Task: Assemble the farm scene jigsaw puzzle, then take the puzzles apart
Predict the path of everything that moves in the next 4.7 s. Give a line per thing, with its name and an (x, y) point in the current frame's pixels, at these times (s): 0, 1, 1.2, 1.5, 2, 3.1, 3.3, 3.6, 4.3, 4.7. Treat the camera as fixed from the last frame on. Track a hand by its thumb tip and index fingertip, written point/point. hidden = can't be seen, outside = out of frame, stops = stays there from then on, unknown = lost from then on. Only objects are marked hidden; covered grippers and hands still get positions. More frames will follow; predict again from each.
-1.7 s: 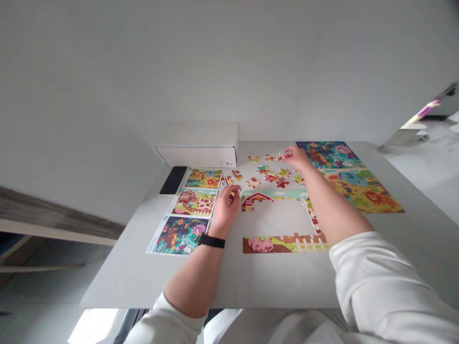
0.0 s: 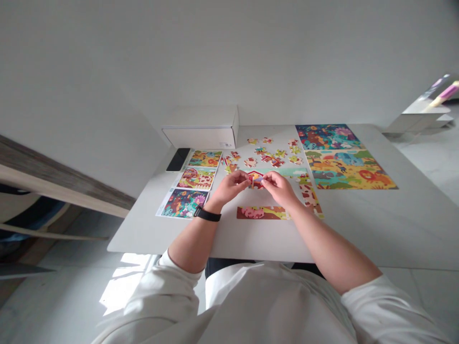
red and yellow barn puzzle piece: (257, 181) (247, 191) (245, 192) stops
left hand: (252, 181)/(249, 181) (234, 179)/(237, 175) (237, 181)/(239, 177) (238, 184)/(243, 180) (238, 188)/(245, 186) (241, 193)/(246, 185) (235, 183)/(242, 175) (223, 172)/(228, 166) (225, 177)/(231, 168) (223, 179)/(231, 173)
right hand: (260, 181)/(262, 182) (252, 195)/(248, 191) (249, 196)/(245, 191) (249, 195)/(244, 191) (248, 195)/(244, 190) (247, 196)/(245, 197) (253, 192)/(247, 191) (271, 182)/(268, 182) (271, 188)/(268, 190) (271, 188)/(268, 191)

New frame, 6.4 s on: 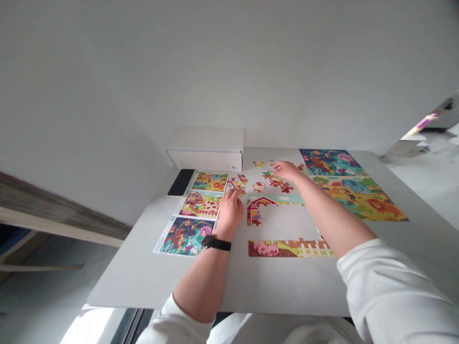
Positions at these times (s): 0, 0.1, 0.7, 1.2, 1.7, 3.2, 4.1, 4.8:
yellow-green and pink edge puzzle piece: (259, 164) (259, 164) (260, 163) (283, 192) (275, 222) (259, 232) stops
left hand: (236, 200)/(245, 193) (236, 200)/(245, 193) (233, 201)/(242, 190) (254, 199)/(255, 194) (274, 219)/(266, 217) (257, 230)/(254, 225) (250, 227)/(251, 222) (254, 229)/(256, 224)
right hand: (275, 174)/(272, 170) (270, 170)/(268, 166) (261, 168)/(261, 164) (281, 195)/(280, 191) (273, 223)/(273, 218) (266, 236)/(260, 230) (263, 236)/(257, 230) (261, 237)/(255, 232)

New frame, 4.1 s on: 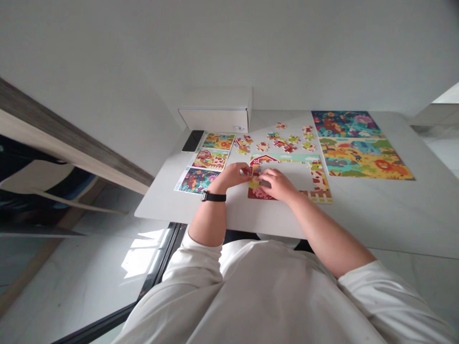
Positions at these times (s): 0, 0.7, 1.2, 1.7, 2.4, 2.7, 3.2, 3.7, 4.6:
left hand: (250, 178)/(251, 174) (253, 180)/(255, 177) (253, 183)/(255, 177) (252, 188)/(253, 177) (252, 185)/(253, 179) (253, 185)/(256, 178) (256, 186)/(259, 166) (254, 184)/(260, 166) (243, 156)/(243, 163)
right hand: (260, 186)/(255, 181) (259, 187)/(253, 183) (258, 189)/(254, 185) (257, 194)/(253, 184) (255, 192)/(252, 183) (255, 193)/(252, 185) (309, 176)/(305, 166) (312, 185)/(308, 173) (324, 167)/(319, 165)

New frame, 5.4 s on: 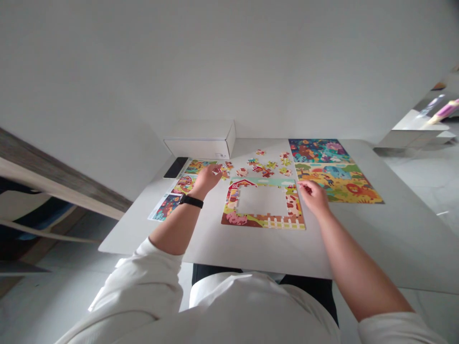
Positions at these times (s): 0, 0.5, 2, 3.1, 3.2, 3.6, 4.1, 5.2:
cow-spotted puzzle piece: (242, 172) (242, 172) hidden (270, 194) (270, 195) (274, 200) (282, 206) (284, 210)
left hand: (220, 173)/(220, 169) (232, 171)/(235, 166) unknown
right hand: (300, 186)/(296, 185) (300, 186)/(295, 185) (303, 184)/(298, 185) (274, 191)/(274, 189) (273, 192)/(274, 193) (277, 197)/(277, 196) (285, 206)/(286, 204) (289, 203)/(288, 202)

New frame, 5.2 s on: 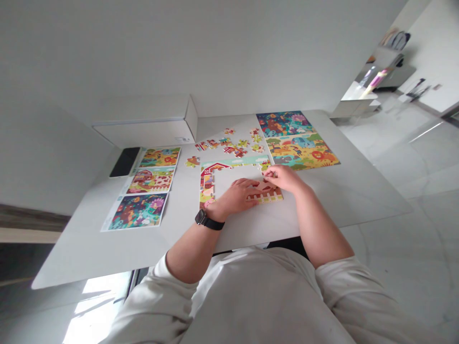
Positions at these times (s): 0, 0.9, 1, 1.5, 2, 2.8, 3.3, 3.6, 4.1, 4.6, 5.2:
lime green puzzle piece: (257, 148) (257, 148) (257, 148) (257, 148) (257, 148) (257, 148) (257, 148) (255, 147) (253, 159) (245, 175) (246, 185)
left hand: (256, 202)/(265, 194) (255, 207)/(264, 194) (255, 206)/(264, 193) (234, 180)/(236, 168) (215, 195)/(214, 169) (208, 168)/(211, 166) (202, 166)/(204, 162) (202, 166)/(205, 162) (224, 159)/(222, 154) (239, 174)/(236, 170) (239, 187)/(242, 182)
right hand: (265, 179)/(264, 178) (265, 184)/(263, 183) (265, 183)/(262, 181) (268, 173)/(265, 172) (264, 182)/(261, 176) (273, 158)/(271, 154) (259, 154)/(262, 151) (258, 152)/(262, 147) (257, 163)/(260, 154) (249, 178)/(250, 170) (250, 184)/(250, 182)

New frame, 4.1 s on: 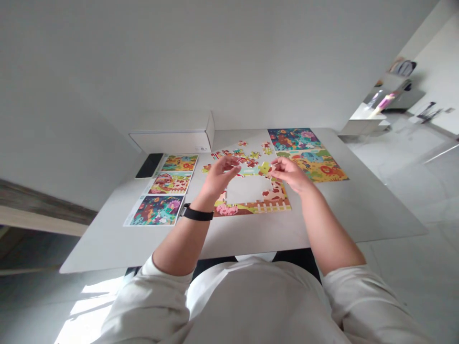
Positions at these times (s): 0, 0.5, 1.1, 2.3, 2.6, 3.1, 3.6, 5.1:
lime green puzzle piece: (265, 169) (256, 183) (256, 194) (255, 197) stops
left hand: (240, 168)/(237, 164) (252, 183)/(248, 179) (250, 195)/(253, 191) (249, 196)/(253, 190) (252, 197)/(256, 194) (253, 200)/(257, 199) (241, 186)/(247, 182) (184, 171)/(183, 160)
right hand: (269, 173)/(272, 166) (261, 187)/(261, 180) (260, 193)/(260, 191) (263, 193)/(259, 192) (265, 194)/(261, 191) (264, 195)/(260, 191) (264, 192)/(261, 188) (260, 193)/(257, 192)

